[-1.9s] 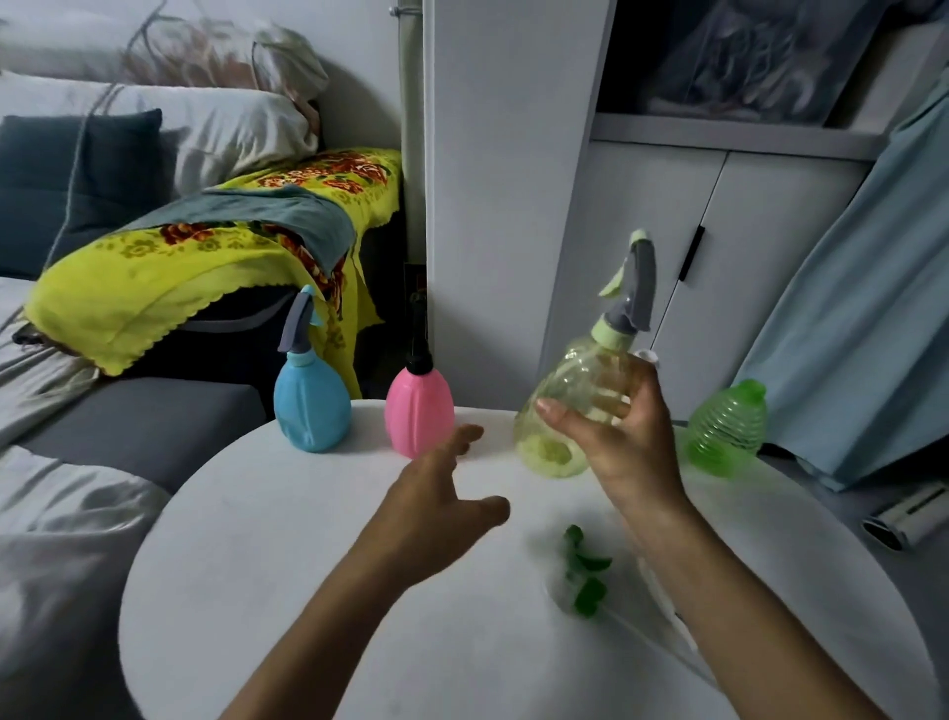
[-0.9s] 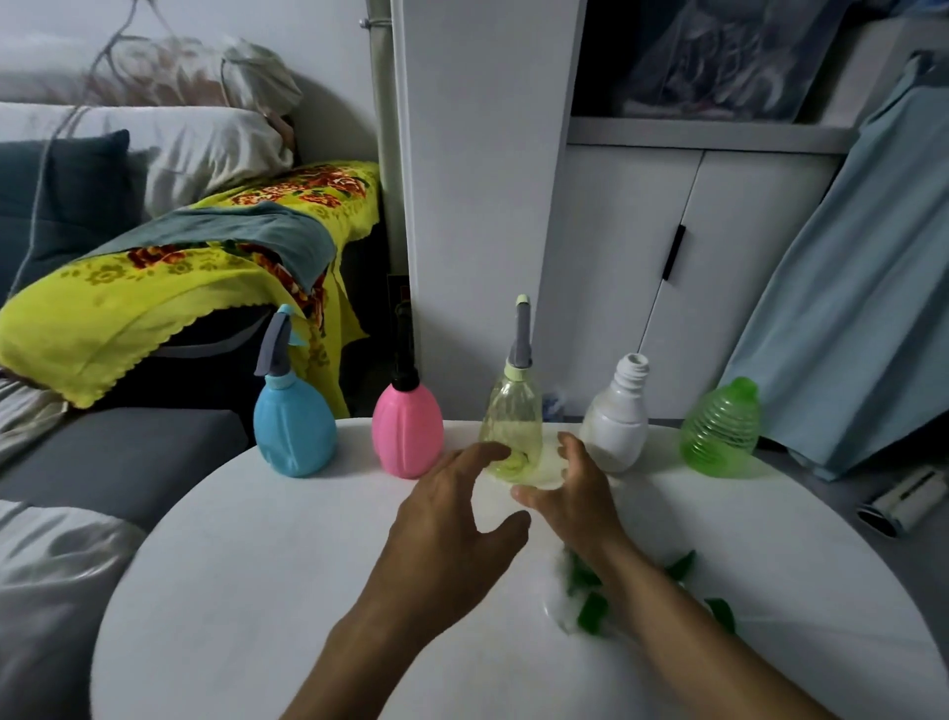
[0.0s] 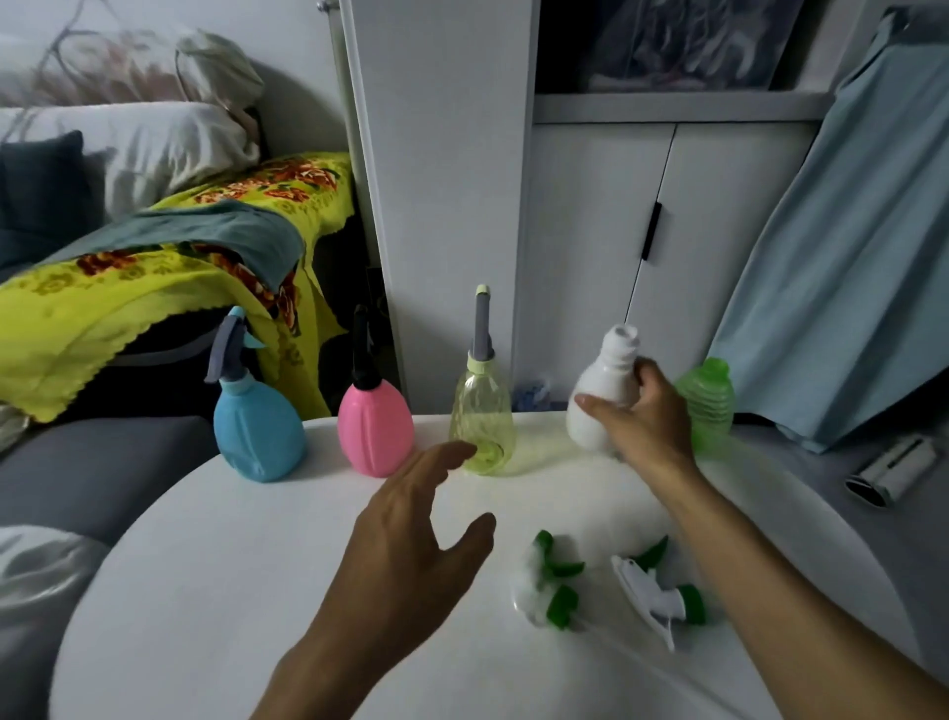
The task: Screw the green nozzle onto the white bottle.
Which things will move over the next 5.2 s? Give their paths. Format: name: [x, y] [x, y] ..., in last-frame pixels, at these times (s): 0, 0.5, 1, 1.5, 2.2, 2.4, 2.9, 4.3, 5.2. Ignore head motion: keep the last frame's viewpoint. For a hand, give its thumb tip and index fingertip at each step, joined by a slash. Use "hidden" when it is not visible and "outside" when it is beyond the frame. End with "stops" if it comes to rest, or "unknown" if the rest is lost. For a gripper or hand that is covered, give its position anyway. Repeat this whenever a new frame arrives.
white bottle: [605, 398] [497, 662] [448, 571] [430, 555] [458, 564] [458, 573] [430, 597] [414, 622] [418, 609]
green and translucent spray nozzle: [544, 583] [544, 583] [535, 578] [816, 377] [707, 408] [621, 443] [583, 506] [578, 550] [575, 545]
left hand: [499, 520]/[481, 444] [567, 625]/[528, 496] [495, 575]/[465, 486] [454, 585]/[435, 485] [468, 596]/[457, 494] [470, 596]/[461, 494] [442, 618]/[448, 513] [423, 627]/[447, 523] [420, 617]/[444, 515]
right hand: [577, 395]/[610, 368] [567, 559]/[544, 496] [552, 590]/[551, 548] [796, 394]/[769, 379] [687, 439]/[669, 401] [602, 474]/[588, 427] [516, 551]/[588, 407] [530, 583]/[550, 500] [532, 586]/[546, 485]

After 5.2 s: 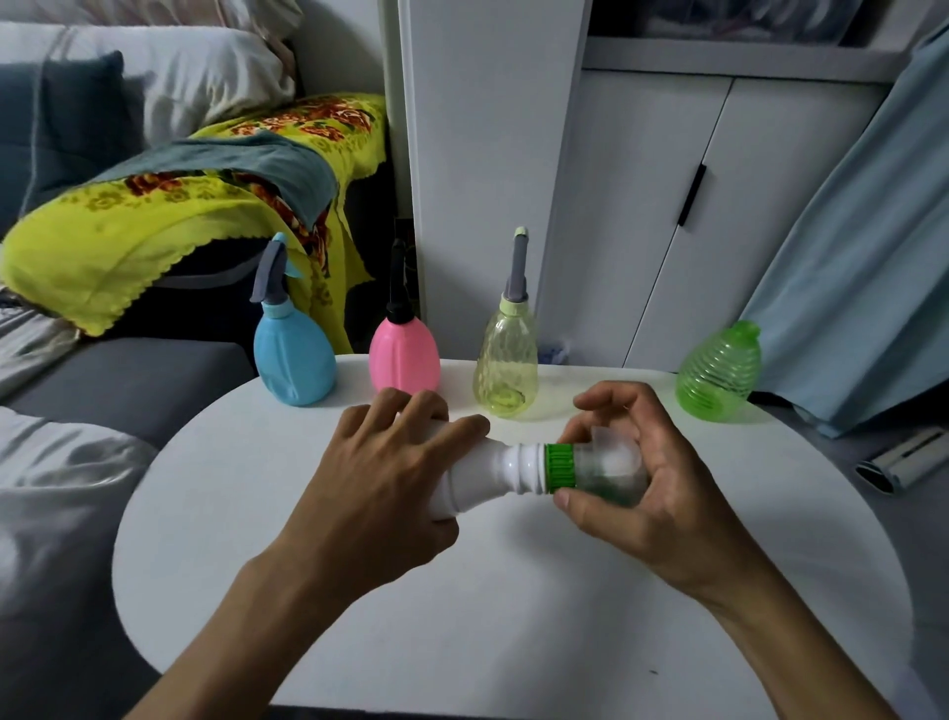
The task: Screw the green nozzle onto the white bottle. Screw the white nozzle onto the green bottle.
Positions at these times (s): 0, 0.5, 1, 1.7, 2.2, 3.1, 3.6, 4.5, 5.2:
white bottle: [467, 478] [469, 481] [581, 554] [594, 568] [605, 553] [647, 489] [661, 372] [625, 364] [627, 367]
green and translucent spray nozzle: [599, 465] [605, 471] [662, 358] [722, 382] [722, 377] [708, 367] [670, 250] [650, 279] [651, 280]
left hand: [447, 522]/[473, 435] [453, 526]/[483, 431] [573, 557]/[596, 482] [579, 621]/[613, 550] [599, 606]/[615, 524] [636, 578]/[601, 454] [594, 459]/[553, 373] [579, 446]/[563, 387] [581, 467]/[567, 411]
right hand: [556, 496]/[576, 409] [558, 496]/[585, 406] [645, 414]/[583, 365] [657, 416]/[646, 451] [613, 421]/[655, 454] [593, 414]/[583, 412] [589, 369]/[637, 332] [611, 399]/[655, 354] [695, 364]/[742, 347]

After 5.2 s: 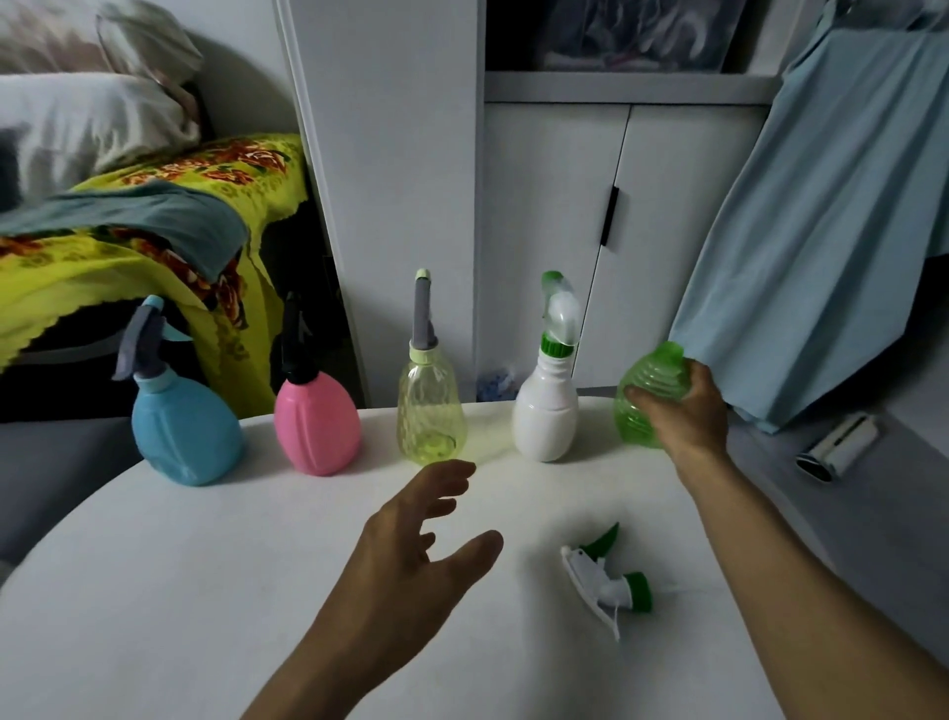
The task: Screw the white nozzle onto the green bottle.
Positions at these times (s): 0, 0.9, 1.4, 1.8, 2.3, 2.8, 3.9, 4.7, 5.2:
green ribbed bottle: [652, 393] outside [152, 718] [240, 619] [310, 607] [315, 598] [341, 611] [327, 637] [330, 659]
white spray nozzle with green trigger: [601, 583] [601, 583] [584, 576] [744, 356] [690, 378] [675, 380] [527, 453] [496, 536] [507, 559]
left hand: [497, 534]/[479, 471] [457, 602]/[404, 474] [443, 612]/[390, 479] [407, 599]/[359, 471] [415, 608]/[377, 481] [411, 609]/[373, 482] [430, 622]/[389, 487] [410, 636]/[402, 500] [414, 645]/[411, 509]
right hand: [622, 389]/[666, 367] [554, 552]/[536, 499] [590, 577]/[571, 537] [725, 384]/[757, 324] [671, 420]/[695, 356] [655, 433]/[676, 357] [511, 503]/[540, 422] [492, 542]/[497, 498] [454, 593]/[456, 535]

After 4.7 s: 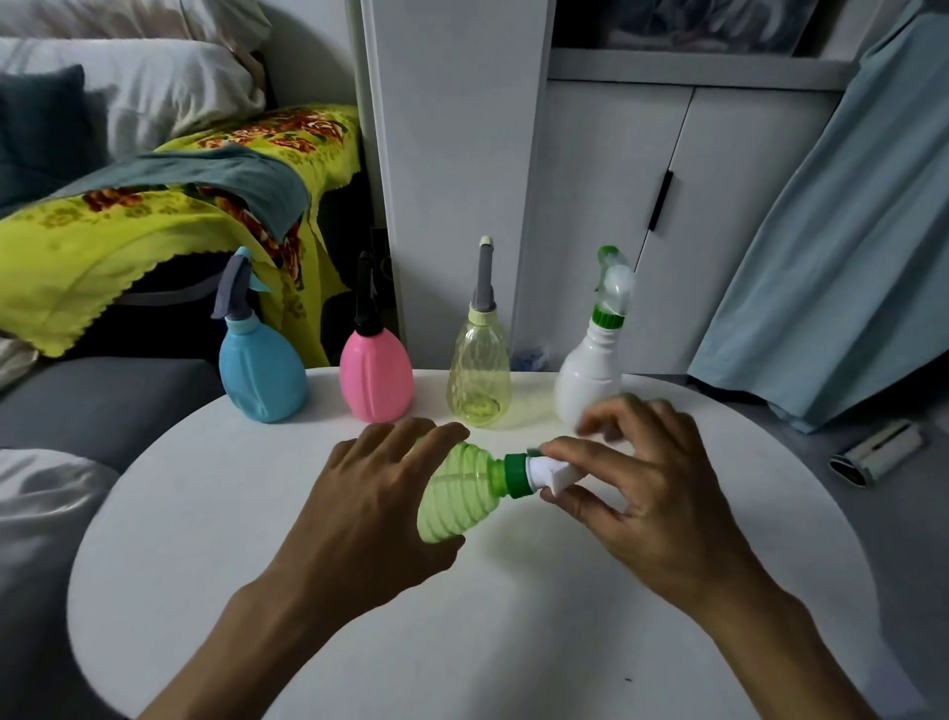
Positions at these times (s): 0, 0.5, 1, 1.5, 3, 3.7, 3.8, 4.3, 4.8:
green ribbed bottle: [457, 490] [466, 501] [467, 497] [474, 499] [487, 495] [539, 539] [543, 519] [569, 581] [583, 563]
white spray nozzle with green trigger: [550, 474] [562, 489] [562, 486] [564, 490] [594, 494] [614, 361] [636, 360] [683, 401] [689, 395]
left hand: [468, 552]/[464, 439] [472, 559]/[473, 447] [466, 558]/[467, 447] [466, 558]/[471, 448] [503, 548]/[493, 447] [542, 490]/[555, 475] [555, 505]/[550, 464] [566, 536]/[596, 534] [576, 533]/[584, 495]
right hand: [545, 479]/[551, 443] [513, 515]/[518, 466] [508, 510]/[522, 446] [522, 489]/[527, 443] [538, 474]/[548, 477] [593, 408]/[566, 412] [601, 401]/[580, 406] [607, 423]/[641, 474] [596, 420]/[648, 468]

